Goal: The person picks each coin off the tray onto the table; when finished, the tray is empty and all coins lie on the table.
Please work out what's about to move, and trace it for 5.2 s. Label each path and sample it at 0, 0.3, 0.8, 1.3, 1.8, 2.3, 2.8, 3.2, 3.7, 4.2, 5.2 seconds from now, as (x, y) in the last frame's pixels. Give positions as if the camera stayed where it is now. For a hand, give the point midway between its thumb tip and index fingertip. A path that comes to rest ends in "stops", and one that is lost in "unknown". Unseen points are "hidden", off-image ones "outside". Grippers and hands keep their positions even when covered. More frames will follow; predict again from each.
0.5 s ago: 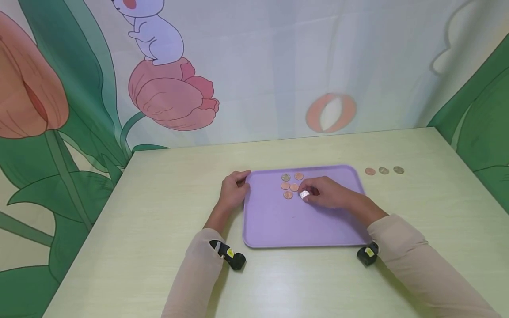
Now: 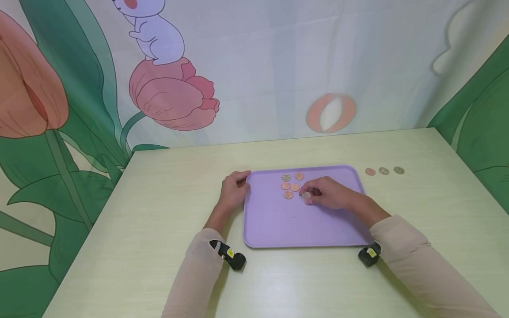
silver coin: (306, 196) (307, 196) (321, 188) (352, 175) (382, 181) (379, 185) (375, 183) stops
right hand: (300, 196) (302, 194) (316, 186) (345, 174) (371, 179) (368, 181) (366, 181) (365, 181) (366, 181) (368, 180) (340, 177)

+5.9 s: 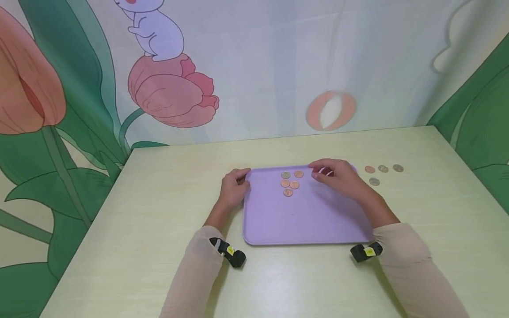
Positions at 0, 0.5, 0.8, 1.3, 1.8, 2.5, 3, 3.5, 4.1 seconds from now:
copper coin: (288, 193) (288, 193) (288, 193) (287, 193) (287, 193) (287, 193) (290, 195) (311, 186) (374, 178)
right hand: (307, 171) (293, 180) (288, 187) (284, 191) (285, 190) (285, 191) (286, 194) (306, 185) (363, 176)

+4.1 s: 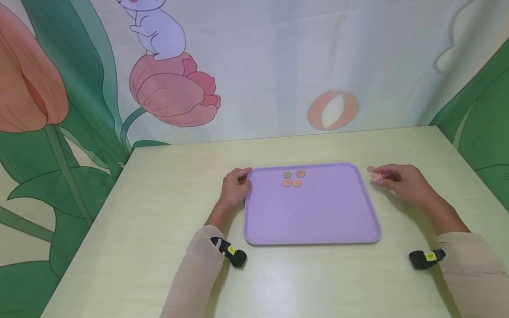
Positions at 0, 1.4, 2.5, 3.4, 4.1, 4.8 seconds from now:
copper coin: (375, 178) (390, 180) stops
right hand: (365, 175) (380, 179) (311, 164) (294, 181) stops

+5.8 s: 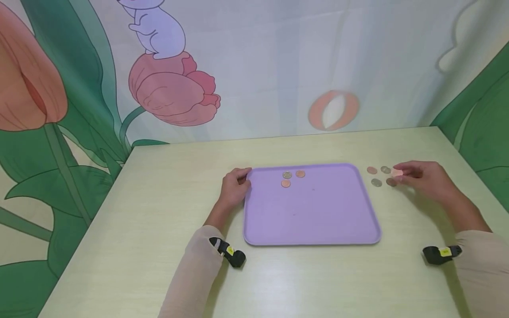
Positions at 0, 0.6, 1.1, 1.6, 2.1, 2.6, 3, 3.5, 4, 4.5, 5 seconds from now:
copper coin: (397, 173) (409, 181) stops
copper coin: (300, 174) (300, 174) (300, 174) (300, 174) (300, 174) (300, 174) (300, 174) (301, 175) (301, 176) (304, 178) (314, 175)
right hand: (382, 173) (394, 179) (395, 178) (395, 174) (350, 165) (306, 167) (298, 172) (297, 174) (298, 175) (298, 178) (309, 174)

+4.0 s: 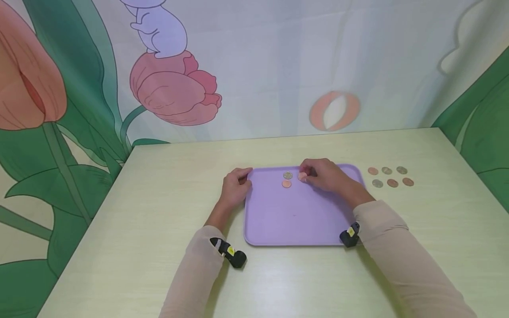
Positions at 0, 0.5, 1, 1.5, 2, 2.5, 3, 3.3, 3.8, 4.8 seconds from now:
copper coin: (302, 177) (305, 179) (315, 175) (337, 173) (371, 180) (387, 194) (383, 195) stops
right hand: (298, 176) (298, 178) (310, 174) (331, 172) (362, 178) (376, 190) (374, 193) (375, 194) (347, 180) (284, 182)

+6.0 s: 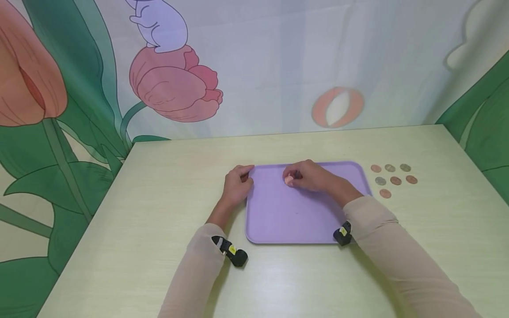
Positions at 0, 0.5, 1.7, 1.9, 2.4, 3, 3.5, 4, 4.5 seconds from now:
copper coin: (289, 180) (292, 180) (356, 174) (375, 179) (402, 190) (403, 192) (402, 194) (403, 194) hidden
right hand: (285, 181) (286, 181) (348, 174) (366, 177) (390, 187) (392, 190) (391, 191) (391, 186) (371, 181)

